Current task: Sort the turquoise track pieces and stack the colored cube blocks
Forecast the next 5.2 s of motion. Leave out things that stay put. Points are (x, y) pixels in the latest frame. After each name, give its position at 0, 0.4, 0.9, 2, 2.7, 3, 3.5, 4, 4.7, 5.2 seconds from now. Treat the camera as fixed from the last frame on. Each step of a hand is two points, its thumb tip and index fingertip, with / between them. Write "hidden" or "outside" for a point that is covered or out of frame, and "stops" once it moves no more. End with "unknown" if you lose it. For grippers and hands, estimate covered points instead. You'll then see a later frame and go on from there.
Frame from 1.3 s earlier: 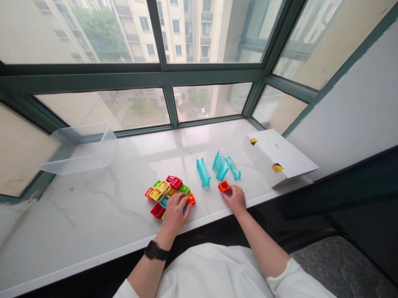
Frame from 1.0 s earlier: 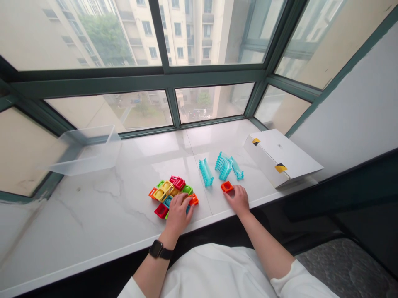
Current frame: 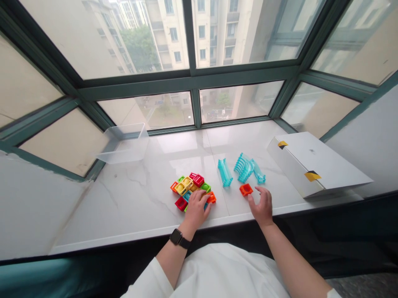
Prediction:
orange cube block: (212, 198) (211, 198) (211, 198) (207, 197) (209, 199) (213, 199) (234, 196) (263, 189) (252, 187) (251, 187)
left hand: (210, 202)/(212, 196) (204, 199)/(208, 192) (204, 200)/(210, 194) (204, 203)/(204, 192) (206, 204)/(204, 193) (211, 204)/(206, 194) (225, 201)/(225, 198) (245, 199)/(241, 184) (245, 195)/(242, 184) (244, 195)/(244, 187)
right hand: (251, 194)/(255, 188) (217, 202)/(211, 197) (217, 201)/(214, 201) (212, 201)/(215, 200) (216, 204)/(214, 191) (220, 207)/(215, 191) (230, 203)/(234, 187) (257, 193)/(266, 182) (247, 192)/(252, 180) (246, 192)/(251, 180)

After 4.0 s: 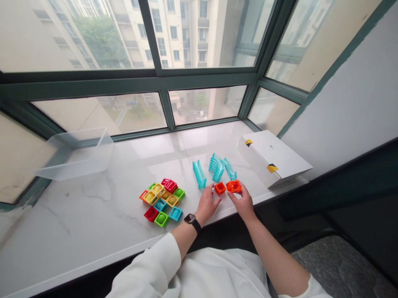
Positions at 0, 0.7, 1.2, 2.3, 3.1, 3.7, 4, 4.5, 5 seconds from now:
orange cube block: (234, 187) (225, 186) stops
left hand: (220, 199)/(215, 184) (219, 195)/(217, 184) (219, 195)/(219, 186) (218, 195)/(219, 185) (216, 203)/(213, 188) (148, 220)/(150, 214) (155, 216)/(156, 209) (171, 210)/(173, 200) (173, 211)/(175, 202)
right hand: (229, 192)/(237, 180) (221, 191)/(225, 179) (220, 191)/(224, 179) (220, 193)/(224, 182) (219, 193)/(225, 182) (229, 198)/(234, 191) (218, 201)/(217, 200) (176, 199)/(170, 190) (174, 193)/(170, 182)

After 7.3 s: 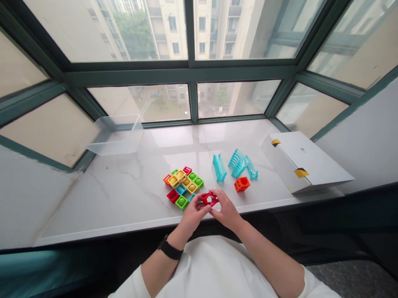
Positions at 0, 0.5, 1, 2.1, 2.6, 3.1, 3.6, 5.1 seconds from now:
red cube block: (210, 199) (227, 196) (247, 200) stops
left hand: (211, 205)/(206, 194) (214, 201)/(213, 195) (227, 200)/(229, 201) (229, 199)/(231, 202) (228, 199)/(230, 202) (228, 199)/(230, 200) (235, 192)/(237, 186) (241, 203)/(241, 194)
right hand: (210, 207)/(209, 191) (224, 203)/(227, 187) (243, 205)/(247, 194) (243, 203)/(246, 192) (243, 204)/(247, 193) (252, 196)/(250, 189) (257, 186)/(245, 182) (250, 189)/(245, 189)

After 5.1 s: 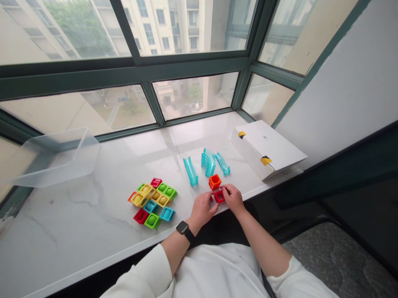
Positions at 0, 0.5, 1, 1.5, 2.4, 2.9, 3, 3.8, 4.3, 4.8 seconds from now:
green cube block: (170, 192) (170, 192) (170, 192) (170, 192) (170, 192) (170, 192) (169, 198) (177, 201) (188, 191) (178, 206)
left hand: (217, 204)/(216, 195) (217, 205)/(215, 194) (217, 205)/(216, 191) (215, 206)/(214, 192) (158, 207)/(166, 199) (158, 210)/(163, 207) (159, 210)/(163, 207) (160, 208)/(164, 196) (162, 207)/(166, 199) (172, 217)/(171, 208)
right hand: (224, 188)/(220, 189) (224, 188)/(220, 189) (225, 186)/(220, 185) (227, 186)/(222, 184) (173, 209)/(168, 201) (170, 213)/(168, 201) (172, 207)/(169, 197) (181, 203)/(180, 202) (187, 194)/(189, 193) (181, 206)/(181, 206)

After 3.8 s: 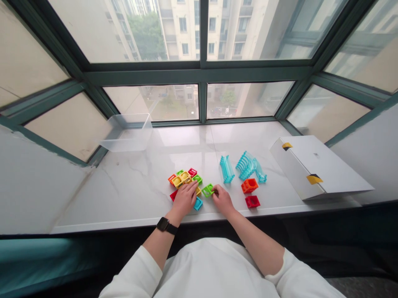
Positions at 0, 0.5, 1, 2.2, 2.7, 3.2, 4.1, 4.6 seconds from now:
green cube block: (208, 191) (225, 185) (219, 193) (225, 195) (232, 192) (231, 189) stops
left hand: (195, 192)/(201, 183) (199, 191)/(204, 185) (216, 200)/(216, 192) (223, 204)/(219, 189) (229, 199)/(228, 190) (225, 195)/(227, 186) (225, 194)/(226, 185) (222, 196)/(220, 182)
right hand: (213, 194)/(212, 192) (226, 186)/(226, 187) (224, 194)/(224, 194) (223, 201)/(224, 189) (238, 197)/(234, 193) (231, 200)/(228, 191) stops

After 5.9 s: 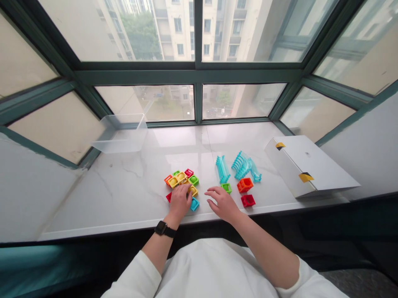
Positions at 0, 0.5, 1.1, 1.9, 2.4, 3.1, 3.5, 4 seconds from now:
blue cube block: (195, 204) (194, 205) (194, 204) (205, 192) (208, 190) (209, 191) stops
left hand: (191, 191)/(193, 186) (185, 193)/(192, 185) (192, 191)/(194, 191) (190, 192)/(194, 190) (189, 196)/(195, 194) (200, 197)/(200, 185) (207, 199)/(200, 181) (212, 202)/(204, 187)
right hand: (209, 199)/(204, 194) (196, 211)/(193, 204) (194, 212)/(197, 204) (209, 197)/(208, 184) (213, 193)/(211, 183) (214, 194)/(211, 184) (215, 199)/(213, 185) (215, 202)/(215, 183)

